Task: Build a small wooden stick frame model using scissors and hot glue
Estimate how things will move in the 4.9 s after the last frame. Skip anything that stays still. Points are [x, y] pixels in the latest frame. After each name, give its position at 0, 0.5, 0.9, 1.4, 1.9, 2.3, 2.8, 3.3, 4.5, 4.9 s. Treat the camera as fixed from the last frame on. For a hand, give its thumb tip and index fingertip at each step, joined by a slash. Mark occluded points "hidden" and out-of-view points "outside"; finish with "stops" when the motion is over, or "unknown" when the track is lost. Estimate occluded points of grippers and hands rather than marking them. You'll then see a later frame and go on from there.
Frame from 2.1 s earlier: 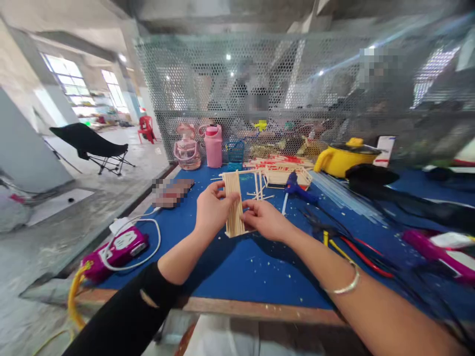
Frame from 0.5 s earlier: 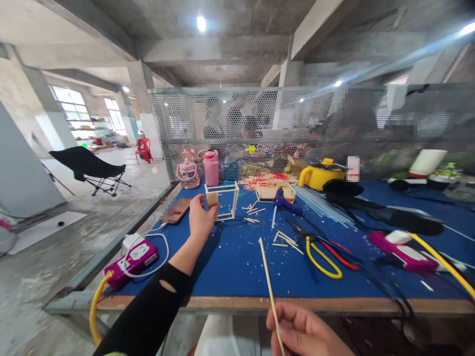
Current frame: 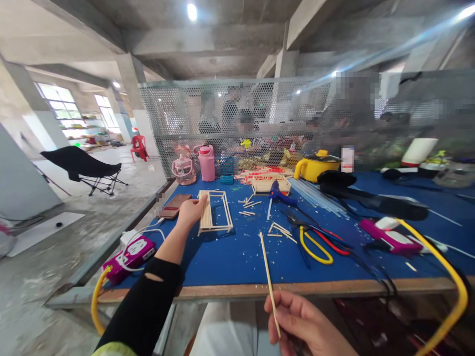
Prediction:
thin wooden stick: [269, 284] [254, 278] [228, 248] [233, 242] [287, 241] [268, 237] [261, 233] [271, 239] [285, 256] [284, 256]
scissors with red and yellow handles: [314, 238] [314, 238] [314, 238] [313, 239] [312, 241] [313, 243] [329, 231] [334, 269] [336, 297] [328, 294]
left hand: [207, 193]/[203, 200] [258, 263]/[265, 273] [233, 238]/[239, 244] [240, 242]/[247, 251] [296, 249]/[291, 254] [270, 243]/[267, 240] [263, 238]/[260, 236] [272, 244]/[277, 239] [271, 270]/[288, 254] [266, 269]/[284, 253]
right hand: [272, 304]/[267, 311] [255, 308]/[251, 317] [312, 242]/[318, 247] [323, 240]/[327, 239] [311, 246]/[308, 242] [314, 242]/[316, 236] [330, 234]/[322, 227] [317, 285]/[301, 242] [303, 287]/[307, 285] [304, 290]/[314, 291]

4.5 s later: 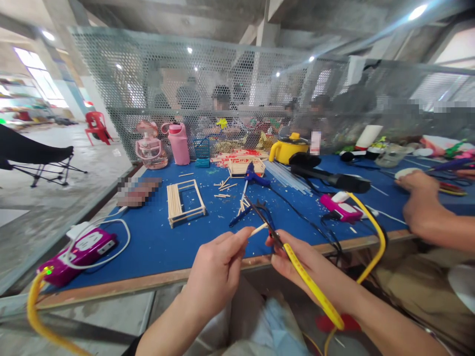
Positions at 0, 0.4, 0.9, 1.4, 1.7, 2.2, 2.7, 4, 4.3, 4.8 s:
thin wooden stick: [253, 232] [252, 232] [242, 231] [235, 248] [241, 256] [240, 241] [241, 247] [238, 240] [231, 241] [223, 247]
scissors with red and yellow handles: [295, 263] [289, 261] [284, 256] [276, 264] [272, 267] [274, 257] [273, 263] [270, 257] [305, 240] [285, 217]
left hand: [239, 248]/[256, 230] [234, 247]/[252, 229] [235, 243]/[245, 233] [240, 248]/[244, 265] [245, 258]/[249, 278] [240, 241]/[250, 249] [244, 250]/[253, 254] [242, 240]/[248, 238] [231, 237]/[232, 222] [220, 221]/[222, 224]
right hand: [268, 258]/[272, 256] [270, 261]/[278, 260] [272, 251]/[278, 257] [263, 261]/[269, 256] [263, 271]/[269, 259] [264, 260]/[265, 252] [268, 271]/[265, 253] [257, 253]/[262, 260] [291, 234]/[310, 248] [260, 205]/[272, 212]

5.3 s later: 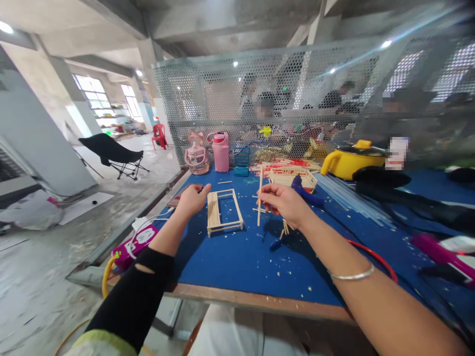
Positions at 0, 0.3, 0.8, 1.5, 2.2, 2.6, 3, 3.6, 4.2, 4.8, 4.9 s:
wooden stick frame model: [224, 212] [233, 207] [256, 199] [256, 200] [263, 201] [265, 201] [265, 202] [265, 196] [259, 198] [244, 206] [239, 205]
thin wooden stick: [260, 196] [268, 197] [261, 202] [255, 205] [255, 205] [255, 204] [254, 205] [255, 205] [255, 204] [268, 199] [266, 204]
left hand: [215, 186]/[212, 193] [230, 197]/[222, 189] [247, 202]/[242, 190] [247, 205]/[243, 192] [258, 193]/[263, 176] [257, 186]/[261, 182] [255, 187]/[258, 178] [250, 193]/[255, 180] [246, 209]/[244, 206] [228, 195]/[223, 191] [227, 191]/[224, 186]
right hand: [257, 195]/[259, 196] [267, 195]/[268, 197] [259, 206]/[258, 207] [255, 212]/[251, 210] [256, 210]/[252, 207] [255, 209]/[251, 207] [254, 209]/[250, 210] [255, 210]/[249, 209] [254, 210]/[251, 212] [266, 199]/[263, 203] [265, 199]/[261, 202]

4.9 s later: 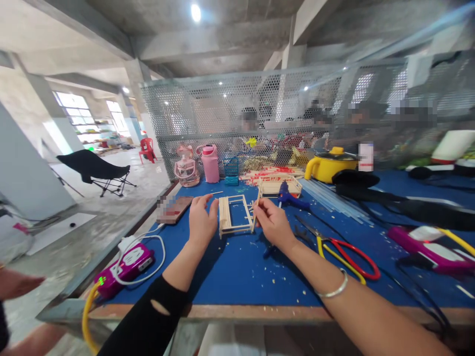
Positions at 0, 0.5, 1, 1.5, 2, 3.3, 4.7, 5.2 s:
thin wooden stick: [256, 211] [229, 232] [237, 232] [245, 227] [240, 228] [234, 260] [245, 239] [245, 238]
scissors with red and yellow handles: [338, 253] [338, 253] [335, 254] [342, 253] [278, 256] [278, 257] stops
left hand: [218, 200]/[216, 196] [231, 206]/[234, 210] [256, 226]/[250, 232] [252, 221]/[258, 224] [249, 223]/[255, 231] [250, 236]/[254, 249] [257, 242]/[258, 236] [254, 239]/[257, 233]
right hand: [255, 206]/[252, 210] [265, 238]/[263, 235] [332, 252]/[335, 244] [320, 259]/[309, 233] [260, 268]/[265, 232] [259, 270]/[269, 234] [259, 271]/[272, 243] [263, 261]/[276, 249]

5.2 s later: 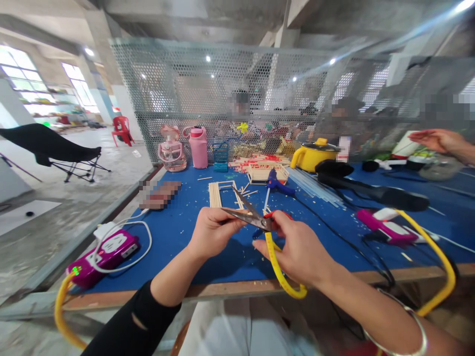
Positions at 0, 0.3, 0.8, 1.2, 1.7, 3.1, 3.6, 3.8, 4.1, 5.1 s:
thin wooden stick: [239, 221] [238, 219] [238, 219] [240, 217] [241, 212] [240, 214] [240, 215] [240, 212] [237, 201] [253, 187]
scissors with red and yellow handles: [272, 239] [271, 238] [270, 233] [270, 232] [282, 236] [268, 232] [268, 233] [267, 230] [283, 230] [328, 231]
left hand: [248, 221]/[251, 216] [248, 218]/[250, 218] [247, 217]/[254, 222] [244, 215]/[248, 223] [247, 213]/[252, 221] [244, 214]/[246, 230] [245, 212]/[247, 229] [245, 211]/[250, 221] [239, 202]/[243, 195] [215, 178]/[209, 185]
right hand: [256, 241]/[268, 230] [259, 237]/[270, 231] [257, 236]/[267, 226] [268, 234]/[271, 228] [278, 239]/[276, 239] [265, 234]/[266, 225] [265, 230]/[264, 227] [262, 228]/[261, 227] unknown

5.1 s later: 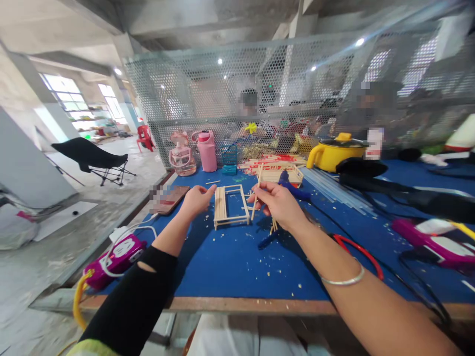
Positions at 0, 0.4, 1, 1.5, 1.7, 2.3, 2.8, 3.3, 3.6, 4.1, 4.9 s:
wooden stick frame model: [231, 205] [232, 193] [240, 198] [239, 197] [239, 198] [244, 197] [244, 198] [237, 199] [225, 209] [218, 210] [218, 210]
thin wooden stick: [257, 193] [250, 196] [242, 203] [241, 203] [241, 202] [240, 204] [240, 204] [246, 203] [261, 209] [236, 263] [240, 201]
scissors with red and yellow handles: [353, 252] [353, 252] [353, 252] [353, 252] [353, 252] [353, 252] [353, 252] [353, 252] [353, 252] [353, 252] [330, 251]
left hand: [220, 183]/[214, 190] [231, 199]/[223, 198] [234, 211]/[228, 207] [234, 210]/[228, 207] [232, 211]/[225, 209] [242, 188]/[239, 184] [242, 188]/[242, 189] [231, 198]/[214, 177] [217, 186]/[207, 183] [238, 232]/[247, 241] [238, 200]/[244, 194]
right hand: [251, 187]/[250, 193] [247, 198]/[244, 197] [240, 209]/[239, 210] [239, 208]/[236, 208] [240, 208]/[235, 208] [240, 209]/[234, 211] [240, 209]/[234, 211] [244, 203]/[241, 204] [258, 206]/[255, 202] [291, 252]/[288, 246] [310, 246]/[302, 230]

